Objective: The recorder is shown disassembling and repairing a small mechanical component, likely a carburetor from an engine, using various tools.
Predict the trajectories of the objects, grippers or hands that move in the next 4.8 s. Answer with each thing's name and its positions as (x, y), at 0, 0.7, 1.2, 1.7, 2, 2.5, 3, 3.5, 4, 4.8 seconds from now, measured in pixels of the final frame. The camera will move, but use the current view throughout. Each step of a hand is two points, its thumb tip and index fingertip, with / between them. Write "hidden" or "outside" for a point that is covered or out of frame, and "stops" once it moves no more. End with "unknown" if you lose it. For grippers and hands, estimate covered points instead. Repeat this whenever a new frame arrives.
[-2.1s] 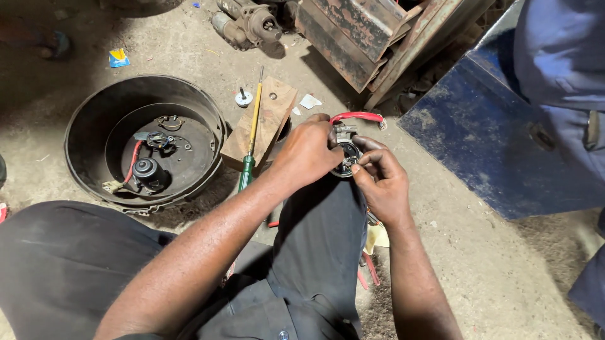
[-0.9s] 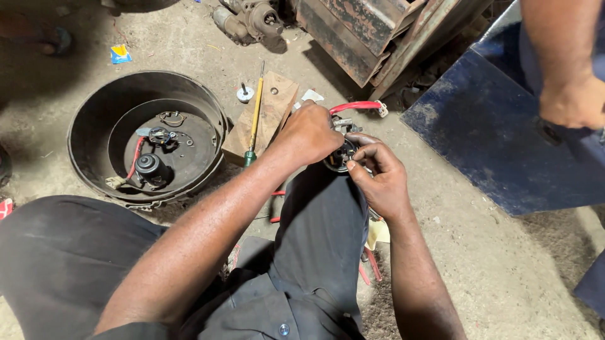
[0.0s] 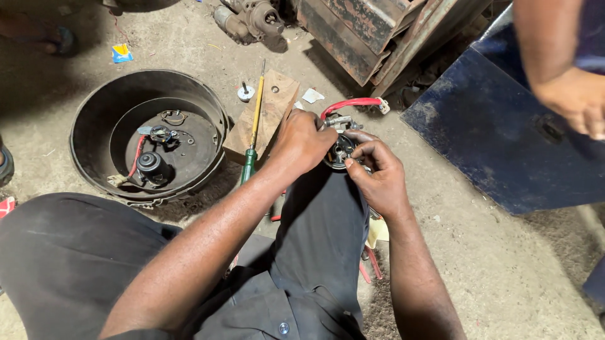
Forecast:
round metal motor housing with red cable: (339, 147) (338, 145) (338, 145) (339, 144) (338, 144) (335, 142) (335, 137) stops
left hand: (330, 131)/(314, 132) (329, 140)/(326, 131) (330, 142)/(329, 129) (330, 138)/(327, 130) (328, 140)/(326, 129) (329, 144)/(326, 126) stops
right hand: (348, 162)/(354, 157) (347, 159)/(353, 156) (348, 157)/(353, 153) (349, 147)/(352, 144) (347, 147)/(350, 143) (342, 145)/(344, 141) (343, 148)/(345, 141) (343, 145)/(343, 142) (345, 141)/(347, 137) (340, 142)/(337, 133)

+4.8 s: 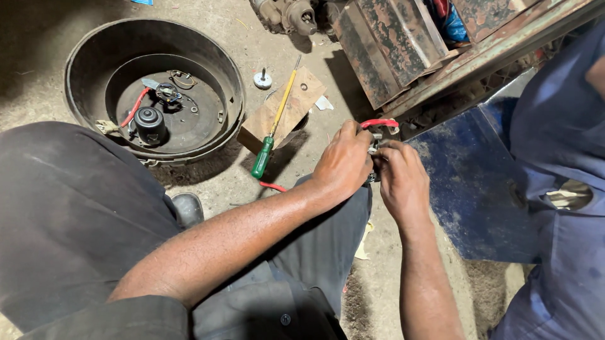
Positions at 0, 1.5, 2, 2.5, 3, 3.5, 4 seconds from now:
round metal motor housing with red cable: (374, 153) (372, 151) (372, 150) (375, 152) (375, 153) (373, 168) (372, 166)
left hand: (365, 159)/(365, 141) (363, 156)/(361, 137) (369, 156)/(363, 140) (373, 159)/(369, 146) (369, 159)/(367, 144) (379, 153)/(381, 143) (382, 155)/(385, 144)

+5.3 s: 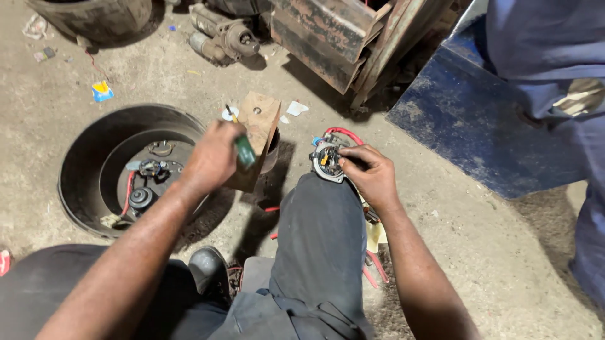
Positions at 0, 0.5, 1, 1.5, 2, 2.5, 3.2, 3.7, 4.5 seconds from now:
round metal motor housing with red cable: (329, 160) (328, 158) (332, 164) (334, 172) (328, 152) (323, 132) (321, 130) (321, 132) (319, 136)
green-handled screwdriver with yellow shaft: (239, 135) (316, 120) outside outside outside outside outside outside (530, 6)
left hand: (233, 146)/(241, 133) outside/(347, 13) outside (470, 33)/outside outside (549, 24)/outside (542, 19)/outside (549, 48)/outside (567, 37)/outside

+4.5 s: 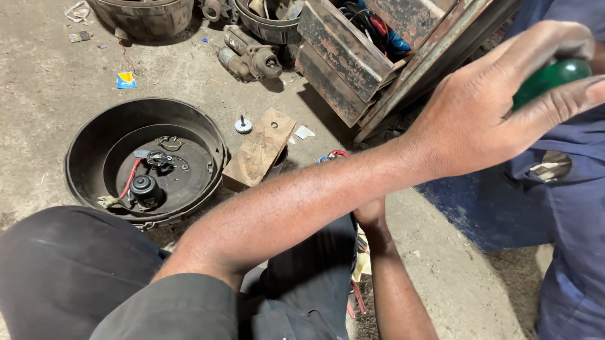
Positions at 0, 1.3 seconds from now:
green-handled screwdriver with yellow shaft: (550, 79) (512, 82)
left hand: (576, 106)/(579, 58) (563, 98)/(562, 71)

